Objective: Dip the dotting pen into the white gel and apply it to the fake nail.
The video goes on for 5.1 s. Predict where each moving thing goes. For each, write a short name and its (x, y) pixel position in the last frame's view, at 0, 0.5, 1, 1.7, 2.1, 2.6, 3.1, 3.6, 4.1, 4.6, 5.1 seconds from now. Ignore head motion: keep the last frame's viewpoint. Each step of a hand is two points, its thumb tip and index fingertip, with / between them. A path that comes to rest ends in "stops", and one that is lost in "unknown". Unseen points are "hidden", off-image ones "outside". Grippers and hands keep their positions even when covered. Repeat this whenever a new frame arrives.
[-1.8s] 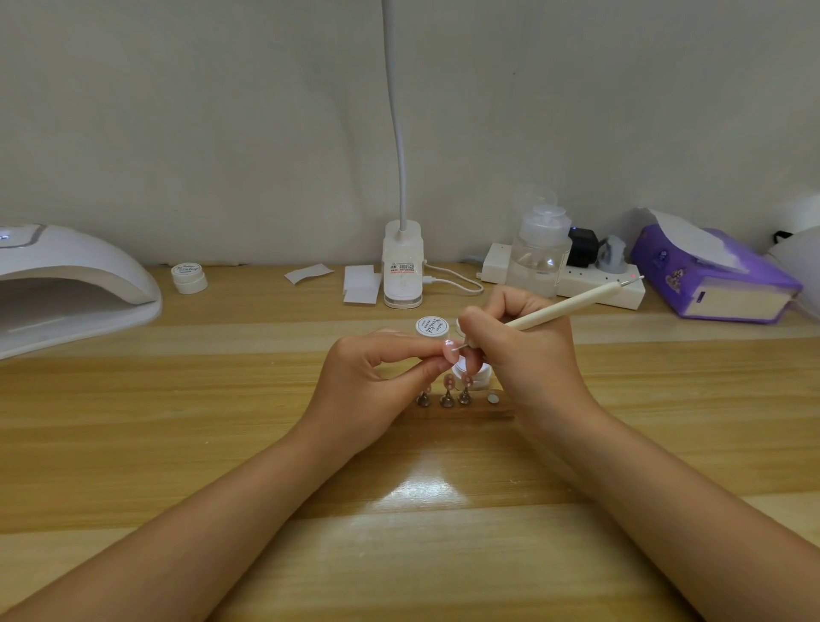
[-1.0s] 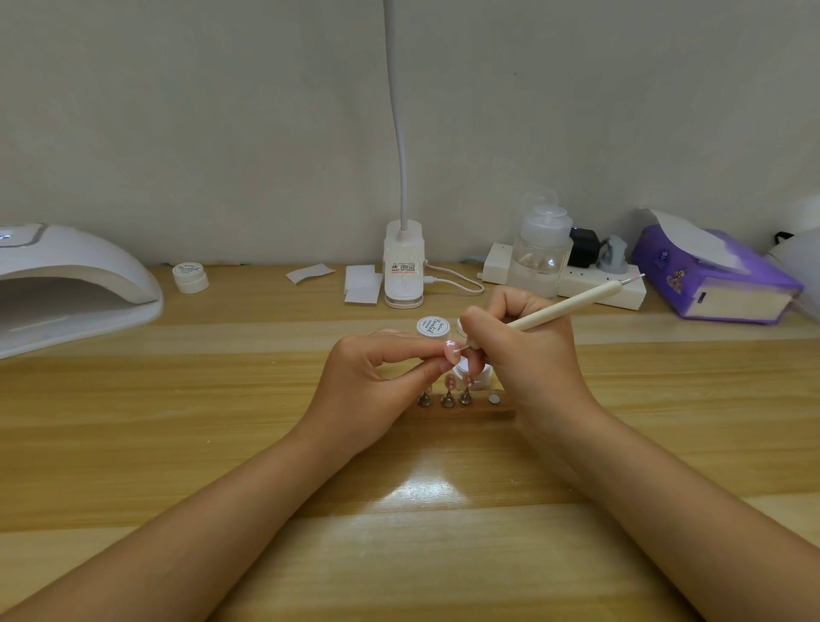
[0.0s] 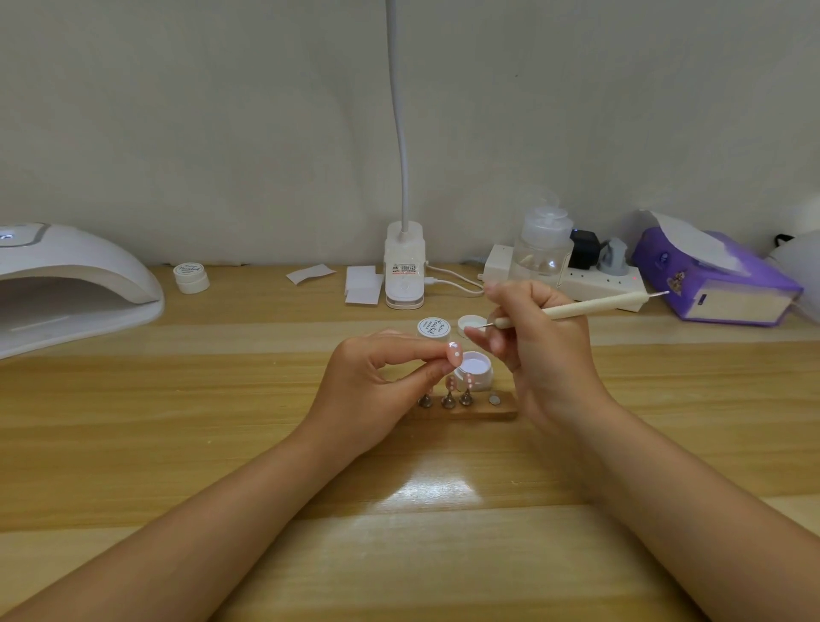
cream dotting pen: (573, 309) (561, 319) (544, 326) (542, 325) (544, 325) (543, 315) stops
right hand: (477, 282)/(505, 316) (457, 295)/(487, 311) (450, 326)/(479, 337) (451, 327)/(477, 340) (453, 327)/(478, 341) (466, 288)/(488, 333) (449, 297)/(492, 340) (456, 316)/(495, 340) stops

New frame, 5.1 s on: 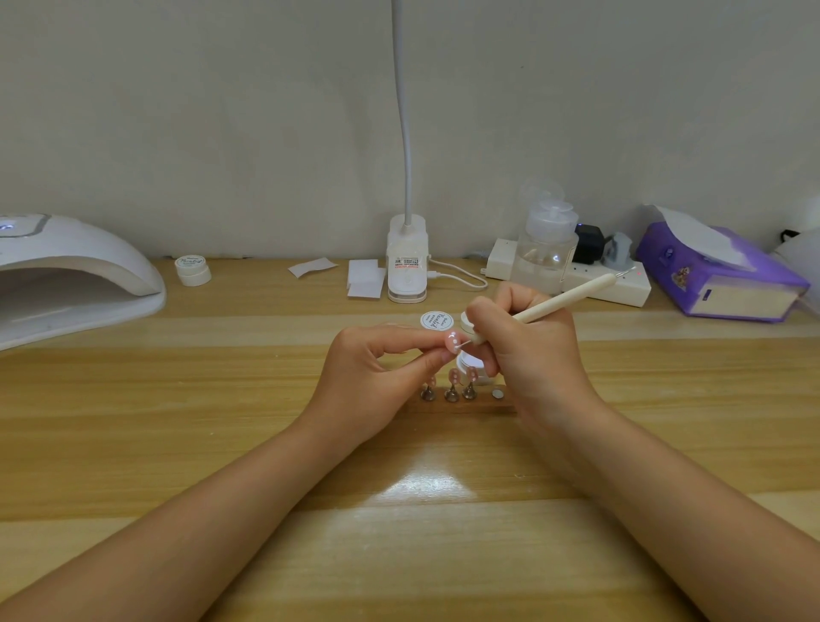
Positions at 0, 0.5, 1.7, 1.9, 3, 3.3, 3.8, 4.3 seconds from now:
cream dotting pen: (548, 307) (548, 307) (516, 352) (514, 354) (581, 396) (586, 396) (588, 373) (510, 383)
pink fake nail on metal peg: (454, 341) (453, 342) (432, 320) (436, 321) (500, 375) (507, 375) (498, 333) (476, 299)
wooden holder with fake nails: (455, 401) (455, 401) (455, 401) (455, 401) (455, 399) (456, 399) (450, 370) (437, 346)
left hand: (457, 351)/(465, 316) (459, 349)/(466, 317) (440, 333)/(447, 313) (443, 335)/(450, 314) (456, 414)/(454, 347) (453, 410)/(455, 354) (447, 383)/(437, 330) (434, 358)/(418, 308)
right hand: (461, 311)/(499, 336) (461, 312)/(496, 335) (421, 335)/(456, 298) (426, 333)/(455, 303) (489, 389)/(513, 360) (496, 390)/(519, 357) (544, 346)/(536, 327) (529, 398)/(500, 376)

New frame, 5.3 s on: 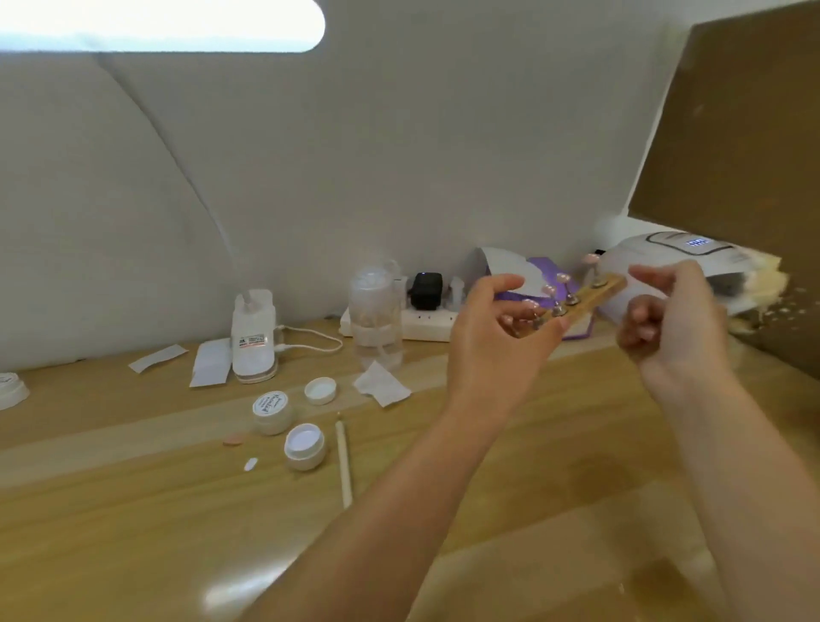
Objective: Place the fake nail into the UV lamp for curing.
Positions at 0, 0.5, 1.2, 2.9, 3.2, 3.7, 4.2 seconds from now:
pink fake nail on metal peg: (591, 260) (680, 285) hidden hidden hidden hidden hidden
wooden holder with fake nails: (565, 312) (648, 312) (650, 315) (690, 311) (693, 302) stops
left hand: (580, 315)/(537, 278) (640, 319)/(620, 280) (619, 317)/(594, 265) (591, 291)/(585, 269) (589, 287)/(587, 268) (577, 292)/(599, 283) (569, 297)/(593, 291)
right hand: (652, 273)/(628, 269) (721, 285)/(686, 292) (689, 316)/(677, 320) (706, 305)/(697, 305) (733, 299)/(725, 298) (712, 243)/(676, 228) (701, 243)/(674, 230)

